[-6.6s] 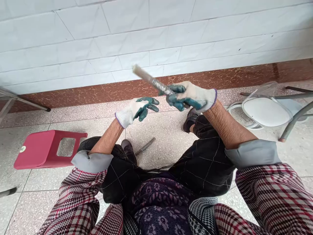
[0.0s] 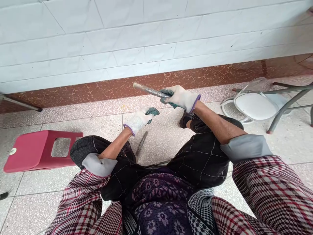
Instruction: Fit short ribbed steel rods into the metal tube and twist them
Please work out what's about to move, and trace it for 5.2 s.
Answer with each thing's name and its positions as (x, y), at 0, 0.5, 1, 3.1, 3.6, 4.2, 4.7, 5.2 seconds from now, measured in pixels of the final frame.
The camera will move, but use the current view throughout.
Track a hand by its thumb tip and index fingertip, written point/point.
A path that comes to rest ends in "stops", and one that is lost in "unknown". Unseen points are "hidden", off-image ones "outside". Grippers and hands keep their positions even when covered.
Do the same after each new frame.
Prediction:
long ribbed metal tube: hidden hidden (157, 99) (159, 88) (159, 109) (155, 98) (158, 97) hidden
short ribbed steel rod: (142, 143) (142, 143) (145, 144) hidden (147, 145) (152, 143) (146, 147) (155, 145)
left hand: (153, 115)/(158, 115) (146, 115)/(149, 116) (154, 112)/(156, 114) unknown

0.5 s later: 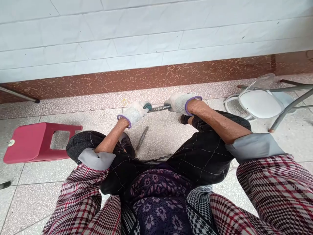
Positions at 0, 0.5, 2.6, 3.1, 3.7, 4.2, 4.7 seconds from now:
long ribbed metal tube: hidden (160, 93) (162, 81) (160, 104) (157, 93) (160, 92) hidden
short ribbed steel rod: (142, 138) (145, 139) hidden (147, 140) (152, 139) (146, 142) (155, 141)
left hand: (147, 110)/(150, 111) (156, 108)/(158, 109) unknown

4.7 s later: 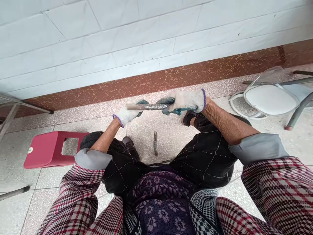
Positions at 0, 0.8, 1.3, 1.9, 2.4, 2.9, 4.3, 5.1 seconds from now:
long ribbed metal tube: hidden hidden (151, 96) (150, 91) (149, 86) (130, 98) (138, 115) (135, 103)
short ribbed steel rod: (156, 144) (152, 145) (151, 143) (144, 149) (158, 144) (146, 140) (156, 136) (151, 139)
left hand: (145, 109)/(148, 111) (142, 113)/(145, 112) (148, 110)/(150, 111) (137, 108)/(141, 108) (134, 99)/(135, 93) (129, 91)/(130, 92) (143, 121)/(142, 118) (141, 108)/(140, 107)

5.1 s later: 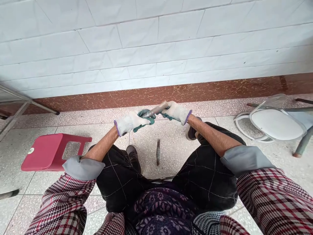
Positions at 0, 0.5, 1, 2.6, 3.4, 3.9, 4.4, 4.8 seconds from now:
long ribbed metal tube: (147, 115) (141, 109) (150, 129) hidden (141, 121) (145, 117) (139, 112) (146, 124)
short ribbed steel rod: (158, 152) (161, 148) (163, 149) (169, 139) (165, 138) (166, 135) (164, 133) (164, 131)
left hand: (152, 120)/(151, 119) (149, 114)/(146, 112) (152, 131)/(150, 129) unknown
right hand: (157, 113)/(156, 115) (155, 114)/(153, 117) (156, 118)/(157, 117) (155, 115)/(153, 117) (153, 118)/(155, 120) (154, 118)/(155, 119) (154, 116)/(152, 118) (156, 119)/(157, 119)

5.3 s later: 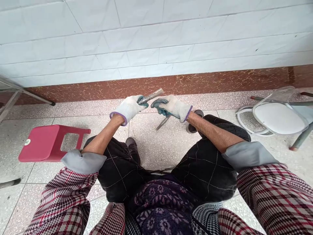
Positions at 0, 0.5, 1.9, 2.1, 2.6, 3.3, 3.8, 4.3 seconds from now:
long ribbed metal tube: (140, 102) (141, 118) (135, 108) (137, 102) (141, 106) (148, 103) (143, 86) (139, 86)
short ribbed steel rod: (163, 121) (160, 123) (157, 122) (155, 123) (154, 124) (152, 125) (151, 124) (149, 127)
left hand: (146, 106)/(145, 103) (146, 123)/(145, 122) (140, 109)/(140, 110) (142, 106)/(141, 106) unknown
right hand: (154, 106)/(152, 108) (158, 113)/(156, 113) (154, 109)/(153, 110) (155, 106)/(151, 108) (165, 100)/(159, 98) (161, 106)/(161, 102) (163, 99)/(163, 97) (158, 105)/(161, 105)

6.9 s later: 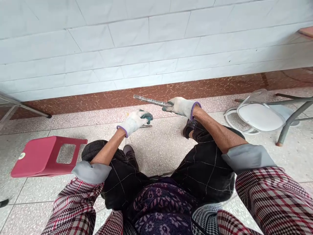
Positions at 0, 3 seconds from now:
short ribbed steel rod: (143, 127) (146, 133)

